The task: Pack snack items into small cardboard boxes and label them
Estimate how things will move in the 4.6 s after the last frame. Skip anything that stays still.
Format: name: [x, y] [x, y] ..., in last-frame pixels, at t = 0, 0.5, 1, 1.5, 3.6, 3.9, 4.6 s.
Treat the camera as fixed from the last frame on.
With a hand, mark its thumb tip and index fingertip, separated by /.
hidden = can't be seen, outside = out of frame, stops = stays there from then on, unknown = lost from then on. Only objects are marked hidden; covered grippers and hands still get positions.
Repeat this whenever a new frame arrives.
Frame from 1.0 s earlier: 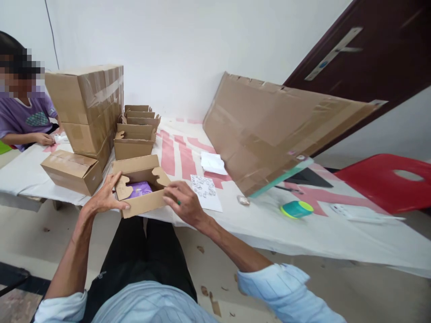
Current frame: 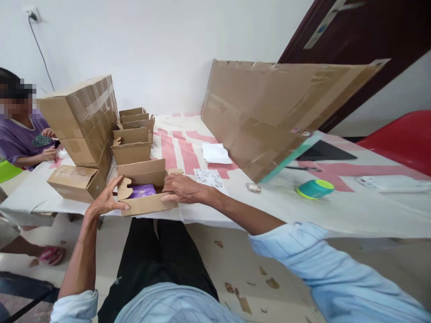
purple soft packet: [142, 191] [142, 191] [146, 188] [159, 181] [146, 140] [148, 130] [150, 120]
left hand: [130, 207]/[124, 175] [136, 211]/[129, 174] [137, 210]/[130, 173] [137, 209]/[130, 173] [134, 143]/[131, 134] [132, 135]/[130, 123] [141, 132]/[127, 107]
right hand: [161, 197]/[168, 198] [157, 193]/[165, 196] [154, 193]/[150, 185] [162, 169]/[155, 171] [157, 135]/[150, 137] [163, 126]/[153, 123] [166, 128]/[162, 109]

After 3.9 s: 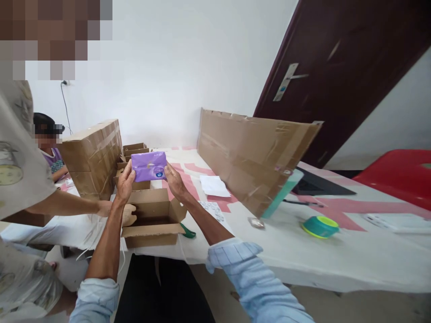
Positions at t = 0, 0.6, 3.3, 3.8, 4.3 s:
small cardboard box with tabbed flaps: [152, 221] [152, 221] [235, 246] [231, 234] [201, 208]
purple soft packet: [149, 166] [150, 161] [143, 189] [145, 186] [147, 186]
left hand: [136, 170]/[134, 159] [142, 170]/[132, 149] [149, 197]/[147, 195] [149, 190]/[148, 192] [150, 192]/[148, 193]
right hand: [162, 164]/[154, 160] [163, 168]/[161, 151] [254, 233]/[270, 242] [255, 225]/[263, 237] [217, 196]/[225, 204]

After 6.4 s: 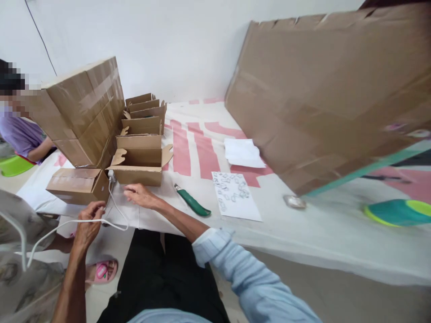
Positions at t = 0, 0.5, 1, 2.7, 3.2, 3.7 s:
white power bank with cable: [111, 175] [112, 173] hidden [124, 192] [154, 202] [204, 218]
left hand: [103, 206]/[105, 205] [113, 183]/[114, 175] [121, 178]/[118, 173] [122, 200]/[114, 195] unknown
right hand: [124, 193]/[119, 190] [131, 189]/[128, 177] [135, 186]/[131, 176] unknown

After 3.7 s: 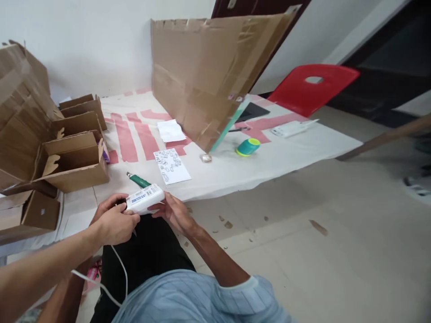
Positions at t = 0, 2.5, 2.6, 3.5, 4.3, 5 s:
right hand: [164, 192]/[151, 194] [152, 195]/[150, 191] [149, 195]/[147, 189] [138, 189]/[135, 184] [141, 191]/[139, 187] [140, 190]/[139, 187]

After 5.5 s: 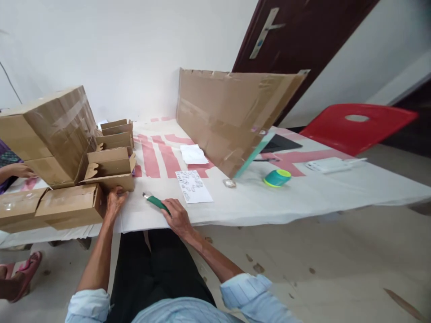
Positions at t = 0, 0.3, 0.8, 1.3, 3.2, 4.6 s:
small cardboard box with tabbed flaps: [110, 171] [110, 171] [111, 170] [113, 172] [115, 172] [118, 165]
left hand: [126, 192]/[123, 189] [125, 188]/[122, 192] [124, 184]/[119, 192] [124, 186]/[120, 196] [126, 188]/[124, 197] [128, 181]/[125, 189]
right hand: [163, 208]/[158, 203] [169, 207]/[163, 201] [151, 176]/[147, 173] [122, 135]/[124, 136] [119, 139]/[118, 141] [120, 137]/[120, 135]

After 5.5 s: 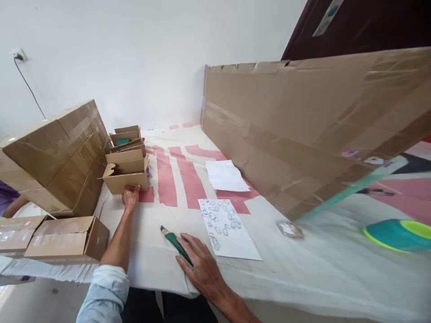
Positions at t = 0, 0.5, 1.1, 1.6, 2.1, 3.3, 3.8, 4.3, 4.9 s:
small cardboard box with tabbed flaps: [127, 174] [127, 161] stops
small open cardboard box: [128, 149] [131, 141] stops
left hand: [138, 186]/[136, 190] [136, 172]/[134, 177] unknown
right hand: [181, 253]/[174, 238] [183, 254]/[174, 239] [181, 252]/[174, 239] [182, 252]/[175, 238] [181, 251]/[175, 239] [209, 250]/[204, 238] [240, 257]/[238, 249] [196, 257]/[195, 247] [139, 270]/[147, 230]

